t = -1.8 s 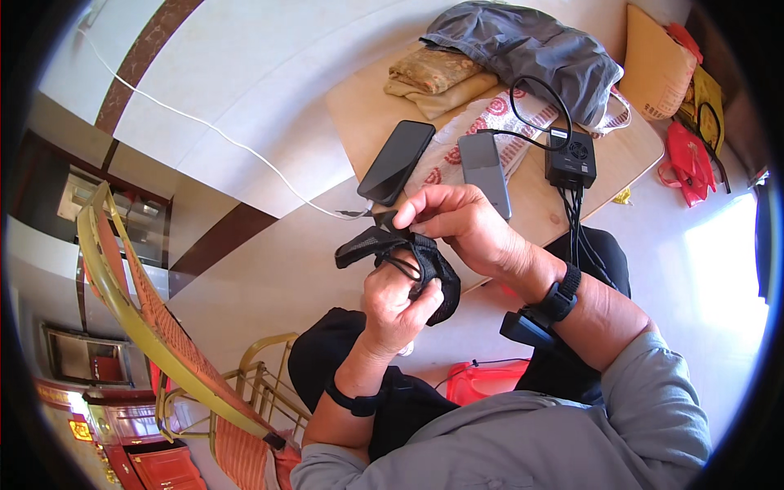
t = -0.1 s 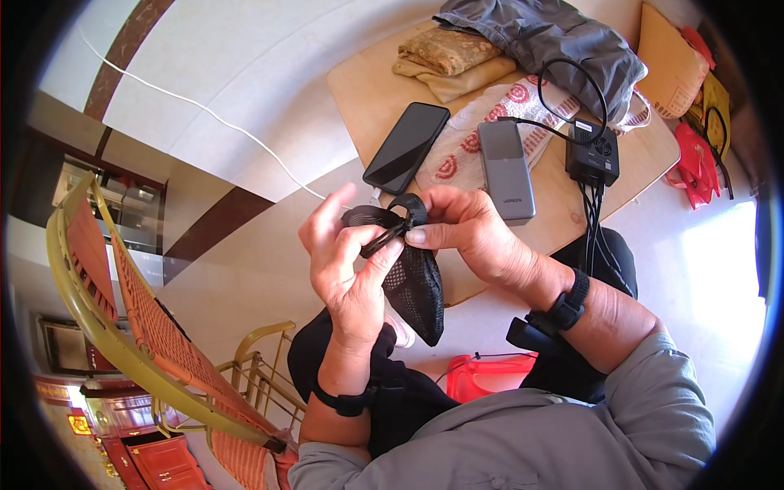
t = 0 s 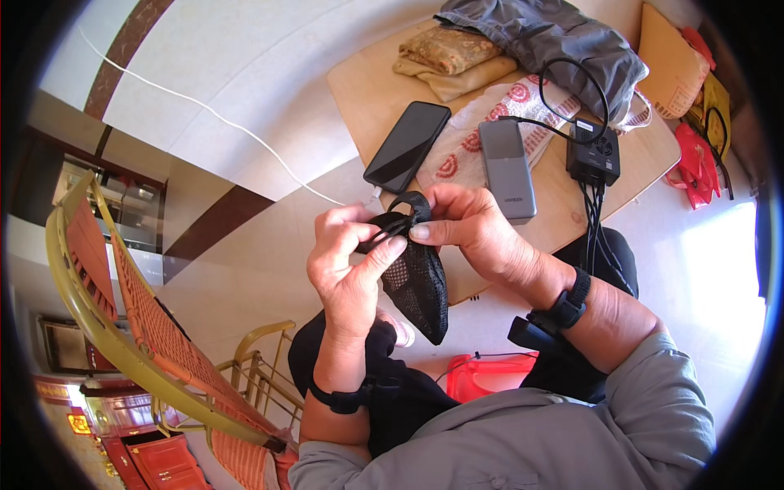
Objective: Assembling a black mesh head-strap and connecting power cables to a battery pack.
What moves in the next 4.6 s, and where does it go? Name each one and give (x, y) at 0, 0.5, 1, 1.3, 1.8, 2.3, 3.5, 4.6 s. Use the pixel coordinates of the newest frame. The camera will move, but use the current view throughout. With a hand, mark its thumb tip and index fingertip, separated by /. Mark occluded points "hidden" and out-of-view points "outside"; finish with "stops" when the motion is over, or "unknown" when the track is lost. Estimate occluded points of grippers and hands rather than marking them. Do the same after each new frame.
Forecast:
left hand: (400, 239)/(380, 238) (408, 241)/(399, 243) (357, 223)/(361, 234) (350, 219)/(363, 243) (336, 218)/(351, 245) (328, 217)/(351, 246) (339, 224)/(352, 240) (315, 244)/(358, 260)
right hand: (413, 233)/(410, 220) (418, 219)/(409, 212) (422, 205)/(408, 202) (422, 205)/(411, 206) (421, 206)/(409, 206) (420, 208)/(407, 207) (414, 213)/(408, 218) (412, 217)/(407, 219)

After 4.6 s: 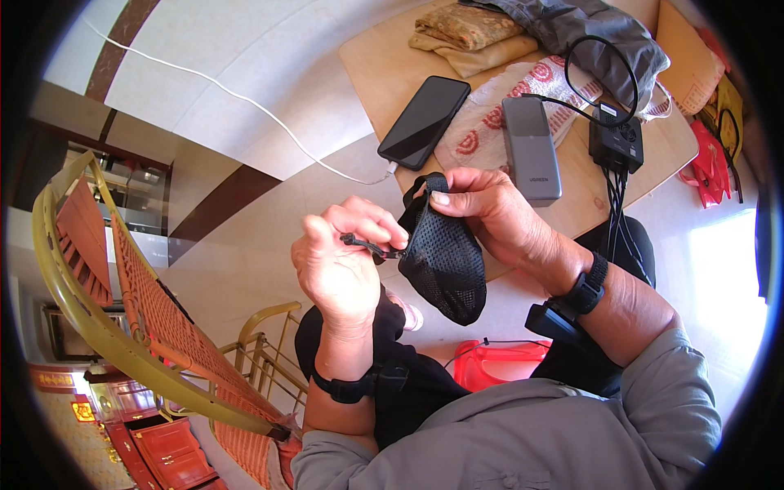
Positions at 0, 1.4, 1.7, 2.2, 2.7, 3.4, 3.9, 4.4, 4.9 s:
black mesh head-strap: (442, 256) (464, 258) (465, 265) (432, 272) (440, 265) (435, 284) (361, 262) (445, 85) (538, 73)
left hand: (329, 219)/(375, 238) (399, 210)/(389, 212) (397, 226)/(388, 222) (385, 226)/(384, 222) (410, 216)/(404, 213) (446, 235)/(427, 210) (338, 198)/(347, 178) (283, 61)/(325, 57) (443, 54)/(422, 41)
right hand: (433, 194)/(426, 197) (431, 194)/(431, 212) (433, 200)/(429, 183) (426, 243)/(415, 234) (432, 226)/(425, 215) (435, 214)/(431, 199) (427, 206)/(426, 155) (427, 283)/(391, 221) (423, 224)/(419, 212)

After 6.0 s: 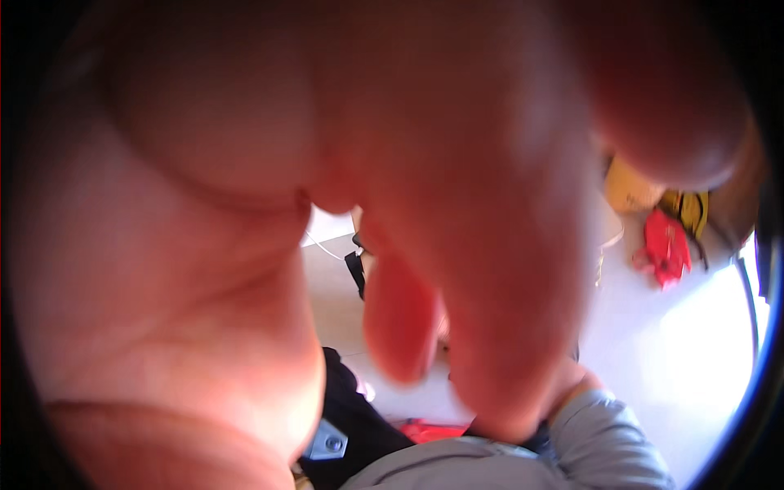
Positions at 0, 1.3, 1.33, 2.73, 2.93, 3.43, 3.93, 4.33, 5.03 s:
black mesh head-strap: (355, 269) (355, 269) (355, 269) (371, 297) (370, 299) (365, 304) (352, 292) (349, 288) (336, 283)
left hand: (370, 221)/outside (303, 305)/(311, 146) (295, 265)/(299, 182) (376, 294)/(375, 298) (370, 290)/(370, 298) (349, 267)/(354, 283) (324, 237)/(332, 254) (335, 234)/(341, 257) (356, 247)/(358, 258)
right hand: (378, 308)/(376, 301) (467, 282)/(415, 207) (503, 289)/(434, 185) (491, 350)/(435, 214) (477, 368)/(427, 226) (429, 403)/(385, 255) (422, 343)/(380, 217) (368, 263)/(372, 257) (372, 195)/(356, 197)

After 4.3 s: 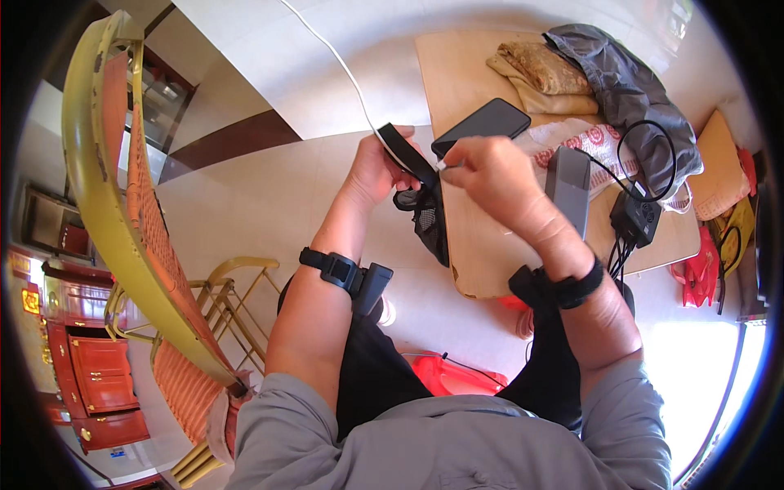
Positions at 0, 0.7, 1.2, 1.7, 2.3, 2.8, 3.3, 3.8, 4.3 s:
black mesh head-strap: (428, 212) (416, 205) (404, 227) (382, 175) (382, 193) (406, 148) (423, 97) (507, 25) (507, 25)
left hand: (401, 126)/(406, 158) (424, 146)/(422, 160) (354, 131)/(365, 143) (311, 144)/(328, 147) (344, 127)/(345, 133) (348, 99)/(357, 114) (339, 92)/(369, 98) (343, 103)/(356, 116) (461, 143)/(458, 152)
right hand: (448, 175)/(452, 166) (497, 89)/(463, 85) (453, 120)/(458, 90) (446, 158)/(453, 142) (430, 202)/(432, 198) (455, 134)/(458, 137) (451, 57)/(451, 65) (584, 54)/(563, 58) (558, 192)/(582, 184)

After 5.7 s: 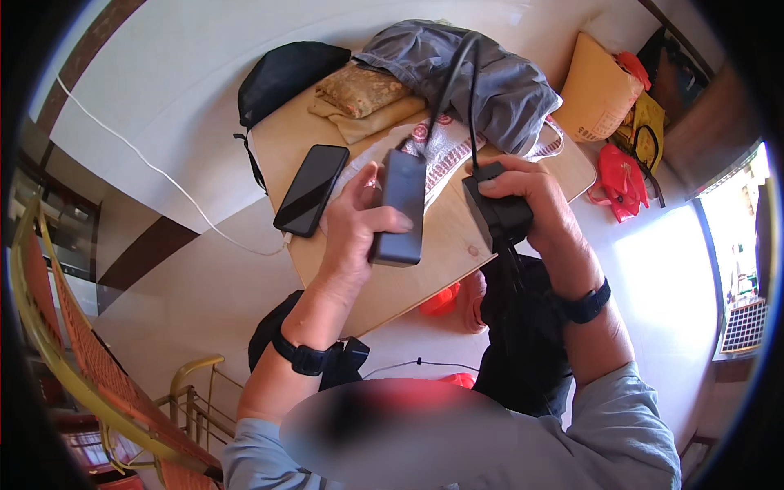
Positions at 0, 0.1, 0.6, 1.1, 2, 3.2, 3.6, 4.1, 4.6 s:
gray power bank: (399, 207) (385, 216) (359, 228) (378, 223) (376, 222) (380, 234) (389, 239) (394, 237) (388, 232)
black electronics box with cables: (497, 206) (480, 200) (447, 182) (455, 191) (444, 187) (446, 194) (454, 192) (466, 193) (471, 186)
black looped power cable: (470, 36) (398, 86) (388, 230) (313, 170) (324, 222) (292, 218) (299, 198) (361, 133) (504, 97)
left hand: (398, 216)/(389, 169) (372, 226)/(402, 174) (353, 215)/(391, 209) (357, 203)/(402, 206) (364, 206)/(401, 204) (357, 225)/(408, 217) (358, 242)/(416, 224) (401, 232)/(413, 219) (399, 229)/(393, 195)
right hand: (490, 184)/(479, 173) (480, 167)/(460, 159) (448, 158)/(435, 142) (457, 162)/(438, 150) (448, 163)/(423, 153) (441, 185)/(427, 164) (450, 183)/(434, 163) (454, 188)/(463, 165) (448, 174)/(474, 156)

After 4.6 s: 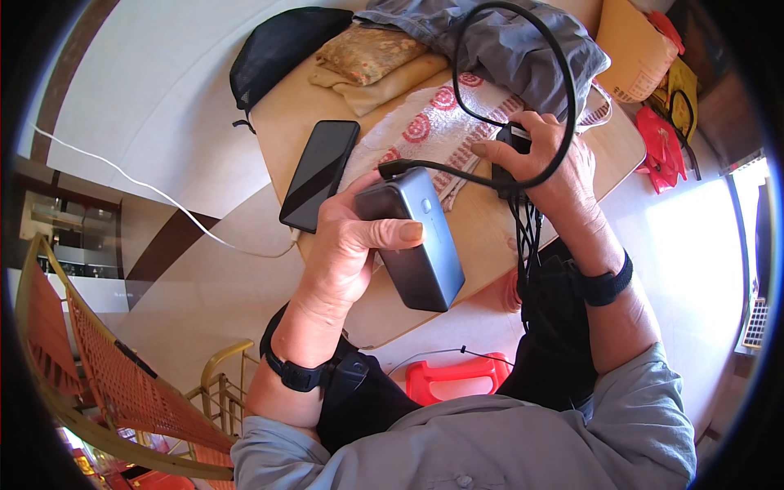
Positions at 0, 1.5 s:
black looped power cable: (557, 51) (563, 70)
left hand: (426, 229)/(417, 178) (430, 185)/(417, 160)
right hand: (484, 146)/(512, 123) (455, 165)/(445, 150)

